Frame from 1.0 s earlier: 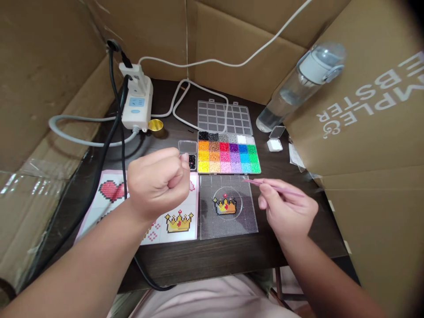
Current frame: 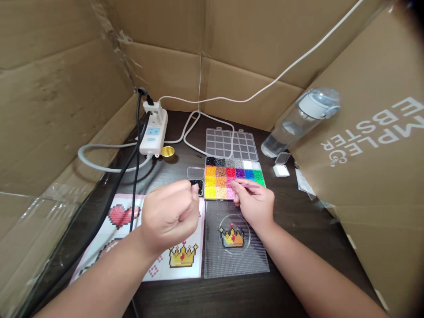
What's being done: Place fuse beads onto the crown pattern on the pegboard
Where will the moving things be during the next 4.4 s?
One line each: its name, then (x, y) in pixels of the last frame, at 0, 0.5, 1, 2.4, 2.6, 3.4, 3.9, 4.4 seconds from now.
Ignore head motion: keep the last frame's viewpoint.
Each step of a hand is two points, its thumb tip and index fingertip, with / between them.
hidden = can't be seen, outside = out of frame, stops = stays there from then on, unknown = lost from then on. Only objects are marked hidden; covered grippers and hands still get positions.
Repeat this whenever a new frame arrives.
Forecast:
pink tweezers: (242, 184) (243, 184) (271, 195) (276, 246) (283, 224) (246, 185) stops
left hand: (197, 198)/(176, 221) (196, 197)/(177, 221) (195, 195)/(174, 220) (198, 199)/(178, 223) (199, 199)/(178, 224) (205, 201)/(181, 224) stops
right hand: (233, 182)/(233, 183) (234, 182)/(233, 184) (258, 190)/(257, 192) (265, 243)/(261, 238) (270, 221)/(268, 216) (235, 181)/(235, 182) stops

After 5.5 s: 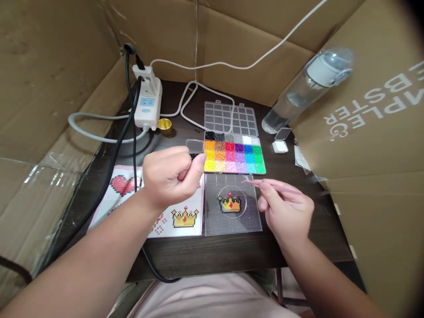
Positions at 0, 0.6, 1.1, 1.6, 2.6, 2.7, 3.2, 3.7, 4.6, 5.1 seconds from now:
pink tweezers: (272, 187) (272, 208) (268, 206) (266, 204) (276, 189) (273, 167) (240, 156) stops
right hand: (262, 183)/(259, 182) (261, 203)/(257, 201) (259, 201)/(255, 199) (257, 201)/(254, 199) (264, 185)/(262, 181) (260, 168)/(259, 164) (231, 154)/(231, 154) stops

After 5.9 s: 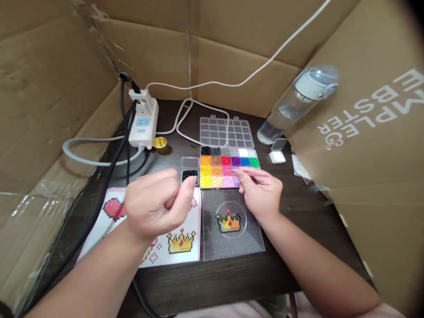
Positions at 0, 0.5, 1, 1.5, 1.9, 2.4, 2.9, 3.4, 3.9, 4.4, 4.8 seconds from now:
pink tweezers: (248, 174) (278, 229) (271, 226) (269, 225) (269, 225) (269, 227) (271, 174) (239, 171) stops
left hand: (190, 188)/(162, 211) (193, 188)/(167, 209) (194, 187)/(169, 211) (195, 186)/(170, 211) (196, 186)/(170, 211) (196, 186)/(169, 211) (193, 187)/(167, 211) (194, 191)/(169, 214) stops
right hand: (237, 171)/(236, 171) (267, 224)/(263, 221) (259, 224)/(257, 221) (258, 224)/(255, 222) (258, 224)/(255, 222) (259, 225)/(256, 221) (261, 173)/(256, 179) (229, 171)/(228, 173) stops

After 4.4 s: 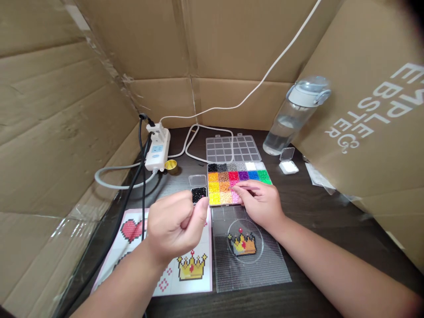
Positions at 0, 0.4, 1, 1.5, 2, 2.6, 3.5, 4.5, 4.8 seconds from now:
pink tweezers: (245, 187) (246, 187) (285, 208) (296, 249) (294, 247) (291, 246) (291, 239) (247, 186) (246, 187)
right hand: (235, 187)/(233, 188) (237, 187)/(234, 189) (269, 204)/(266, 204) (282, 245)/(276, 241) (280, 245)/(274, 241) (278, 244)/(272, 241) (282, 240)/(277, 237) (235, 183)/(236, 184) (234, 184)/(235, 185)

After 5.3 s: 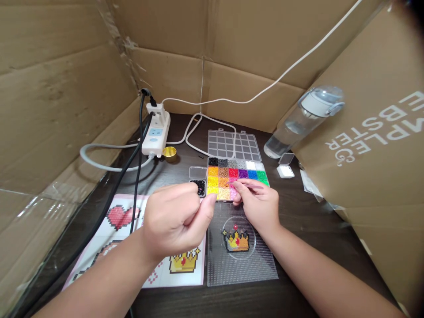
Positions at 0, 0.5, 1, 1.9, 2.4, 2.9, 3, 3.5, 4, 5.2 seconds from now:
pink tweezers: (248, 185) (247, 185) (264, 189) (288, 253) (287, 252) (287, 252) (286, 251) (287, 252) (287, 252) (323, 179)
left hand: (209, 201)/(183, 226) (209, 202)/(184, 227) (209, 199)/(182, 224) (217, 202)/(186, 225) (213, 201)/(185, 225) (210, 200)/(184, 223) (210, 200)/(184, 223) (209, 201)/(183, 224) (208, 201)/(182, 225) (194, 203)/(169, 220)
right hand: (235, 182)/(236, 182) (235, 181)/(235, 182) (251, 183)/(250, 184) (273, 245)/(269, 241) (273, 244)/(268, 242) (273, 245)/(269, 243) (273, 245)/(269, 243) (273, 244)/(268, 242) (273, 245)/(268, 241) (332, 171)/(322, 178)

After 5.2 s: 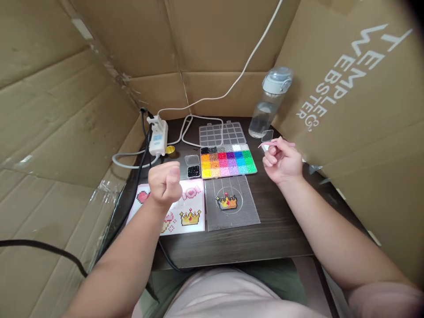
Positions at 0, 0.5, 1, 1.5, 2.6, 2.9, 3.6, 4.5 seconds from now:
pink tweezers: (276, 144) (283, 149) (281, 152) (278, 150) (282, 144) (282, 148) (285, 143) (277, 146)
left hand: (177, 171)/(168, 186) (175, 157)/(164, 177) (169, 156)/(157, 176) (170, 157)/(156, 178) (175, 159)/(165, 178) (176, 160)/(164, 179) stops
right hand: (279, 136)/(275, 143) (287, 145)/(287, 146) (284, 146)/(285, 148) (280, 145)/(283, 149) (285, 140)/(283, 141) (282, 144)/(284, 141) (295, 136)/(278, 139) (276, 142)/(278, 139)

